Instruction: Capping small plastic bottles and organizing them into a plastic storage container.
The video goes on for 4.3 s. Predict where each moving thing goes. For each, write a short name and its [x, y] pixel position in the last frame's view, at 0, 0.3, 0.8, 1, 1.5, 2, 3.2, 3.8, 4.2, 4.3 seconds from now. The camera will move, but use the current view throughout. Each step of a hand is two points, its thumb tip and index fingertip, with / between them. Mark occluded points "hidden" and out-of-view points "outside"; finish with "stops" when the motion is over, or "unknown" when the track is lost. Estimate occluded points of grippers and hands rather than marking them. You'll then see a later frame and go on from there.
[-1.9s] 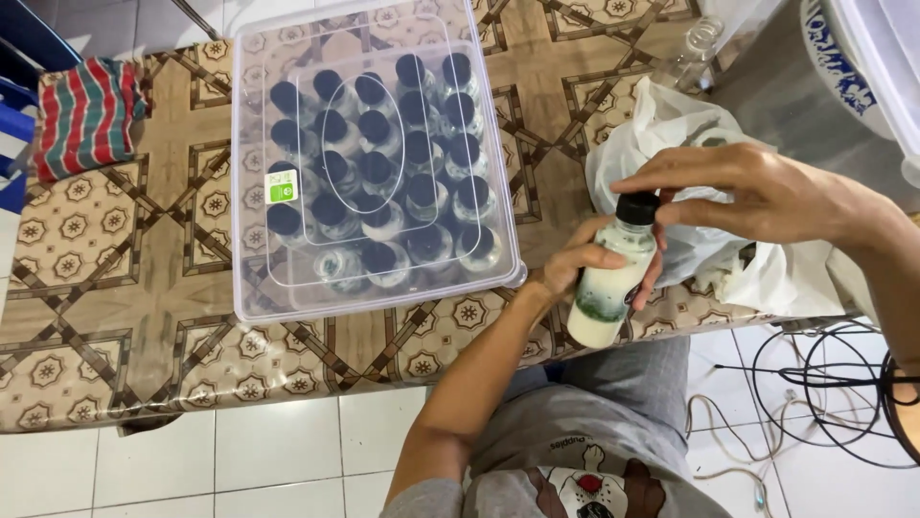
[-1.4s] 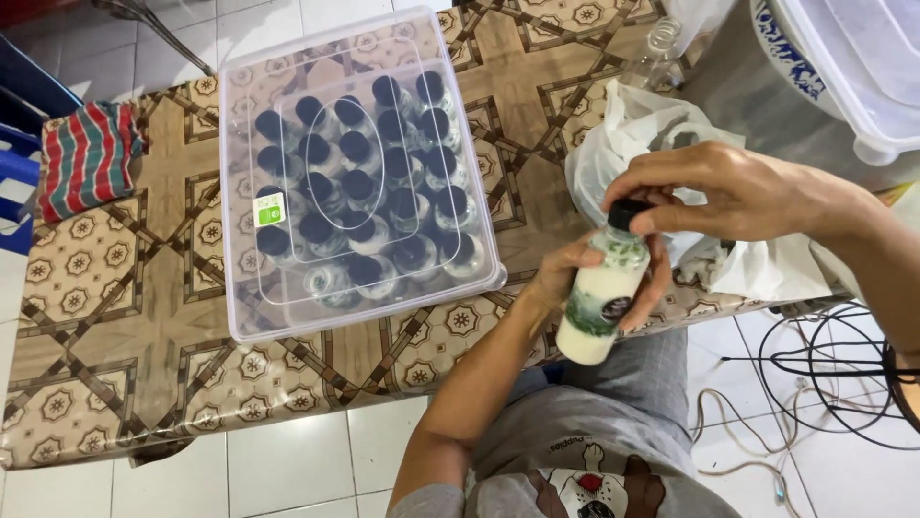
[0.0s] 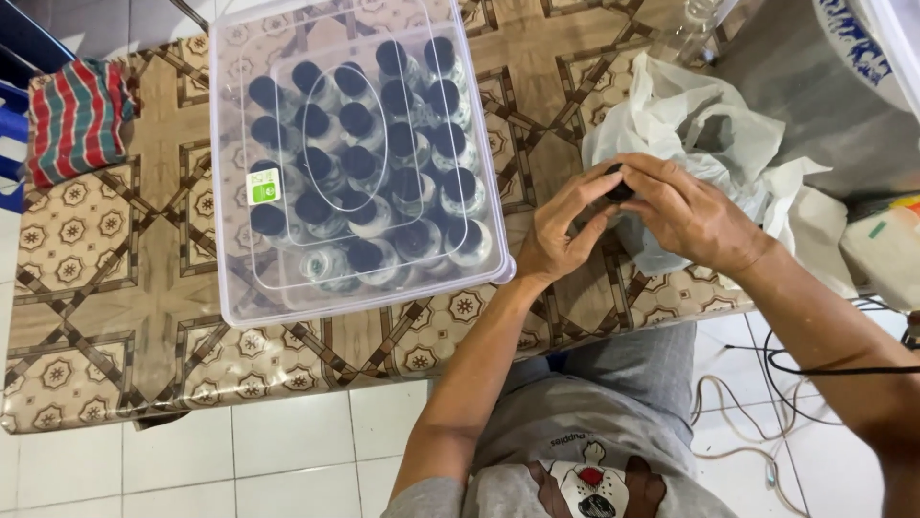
small plastic bottle of white and green drink: [601, 209] [604, 211] [597, 214] [594, 262] [620, 274] [619, 300] hidden [264, 337] [265, 304] [276, 294]
black bottle cap: [618, 183] [619, 184] [614, 195] [623, 252] [655, 262] hidden hidden [292, 363] [245, 289] [260, 278]
clear plastic container lid: [354, 148] [354, 148] [354, 148] [354, 148] [354, 148] [354, 148] [354, 148] [321, 126] stops
left hand: [611, 212]/[618, 176] [613, 209]/[619, 185] [631, 245]/[603, 181] [623, 303]/[630, 241] [655, 315]/[651, 238] [581, 234]/[602, 273] [323, 333]/[334, 298] [178, 254]/[171, 234] [162, 244]/[149, 224] [169, 247]/[154, 224]
right hand: [623, 203]/[622, 174] [638, 196]/[628, 174] [627, 221]/[596, 185] [628, 282]/[614, 244] [627, 266]/[639, 241] [646, 322]/[682, 288] unknown

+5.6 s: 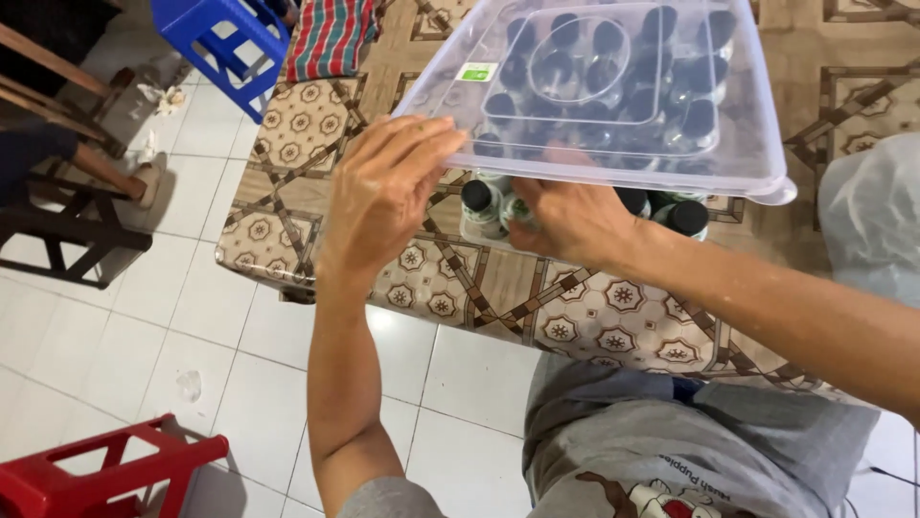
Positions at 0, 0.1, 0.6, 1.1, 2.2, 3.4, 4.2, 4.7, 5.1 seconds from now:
clear plastic container lid: [592, 69] [592, 67] [586, 94] [575, 108] stops
small plastic bottle of white and green drink: [523, 216] [521, 218] [650, 348] [807, 293] [812, 271] [809, 274] [833, 267] [831, 269] [840, 264]
black bottle cap: hidden hidden hidden hidden hidden outside outside [885, 244] [883, 250]
left hand: [451, 162]/[460, 134] [447, 160]/[457, 133] [458, 216]/[478, 196] [522, 272]/[538, 285] [851, 302]/[843, 240] [851, 307]/[840, 240] [873, 296]/[864, 240] [880, 293]/[872, 240] [852, 260]/[883, 240]
right hand: [518, 216]/[518, 185] [508, 227]/[510, 197] [641, 360]/[632, 324] [800, 308]/[825, 272] outside outside outside [899, 273]/[863, 220] [879, 278]/[855, 230]

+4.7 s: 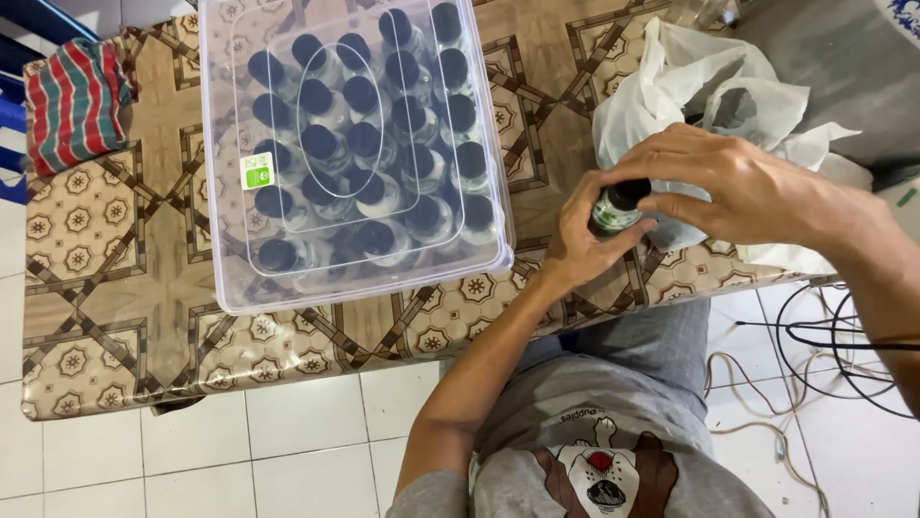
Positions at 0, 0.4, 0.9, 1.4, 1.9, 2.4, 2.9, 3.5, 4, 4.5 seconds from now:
small plastic bottle of white and green drink: [612, 213] [611, 211] [618, 219] [617, 219] [612, 210] [620, 253] [636, 247] [620, 271] [638, 242] [639, 242]
black bottle cap: [628, 189] [630, 193] [633, 205] [630, 204] [631, 196] [663, 219] [677, 224] [676, 236] [676, 215] [678, 223]
left hand: [652, 222]/[631, 178] [615, 207]/[636, 178] [627, 195]/[637, 197] [622, 187]/[643, 188] [648, 229]/[621, 176] [654, 288]/[673, 223] [671, 295]/[681, 202] [652, 315]/[678, 256] [673, 290]/[681, 222] [668, 289]/[671, 199]
right hand: [646, 211]/[606, 172] [636, 217]/[606, 181] [636, 229]/[607, 191] [637, 217]/[602, 187] [627, 235]/[610, 172] [682, 240]/[626, 208] [688, 264]/[642, 209] [695, 256]/[644, 235] [689, 254]/[642, 198] [700, 248]/[642, 208]

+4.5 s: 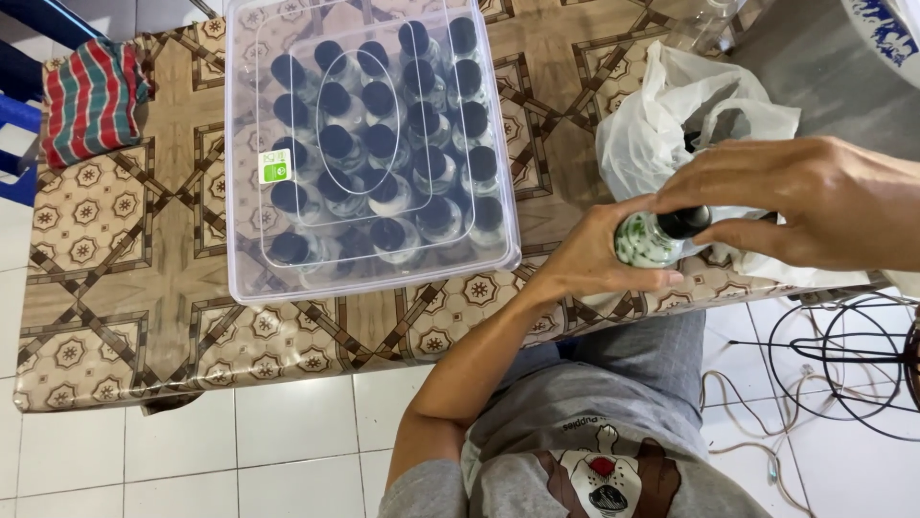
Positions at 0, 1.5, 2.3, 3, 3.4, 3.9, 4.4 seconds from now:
small plastic bottle of white and green drink: [644, 242] [625, 230] [633, 267] [630, 251] [637, 230] [630, 225] [644, 221]
black bottle cap: [684, 219] [646, 216] [674, 239] [672, 220] [668, 208] [688, 194] [682, 180]
left hand: [673, 286]/[675, 203] [656, 270]/[651, 192] [652, 304]/[680, 256] [668, 286]/[686, 236] [669, 265]/[668, 213] [593, 184]/[641, 202] [666, 276]/[662, 201]
right hand: [705, 242]/[651, 204] [650, 242]/[636, 206] [686, 258]/[643, 234] [672, 257]/[662, 200] [645, 196]/[667, 208] [652, 178]/[698, 174] [643, 178]/[713, 186]

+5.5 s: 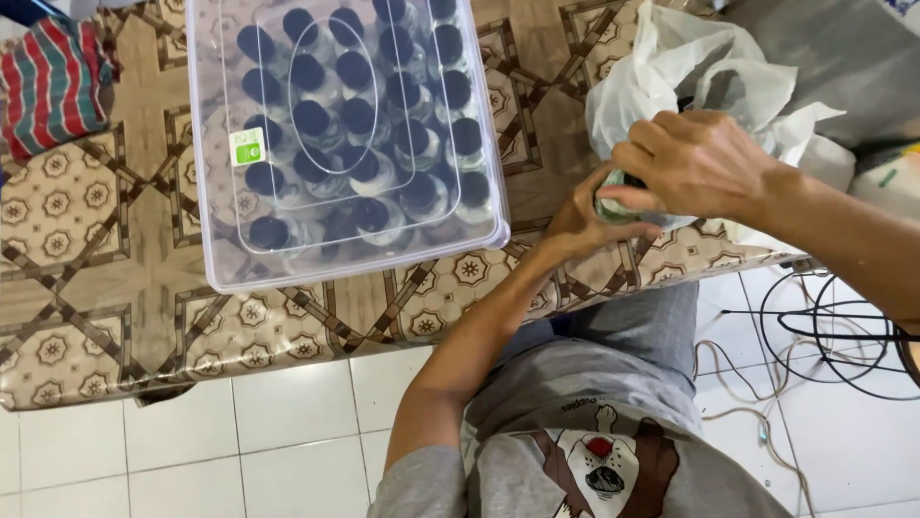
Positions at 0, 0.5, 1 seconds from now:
black bottle cap: [637, 177] [675, 170] [687, 181]
left hand: [660, 230]/[641, 163] [573, 163]/[615, 181] [584, 161]/[615, 204]
right hand: [606, 202]/[639, 160] [641, 159]/[661, 158] [658, 223]/[699, 168]

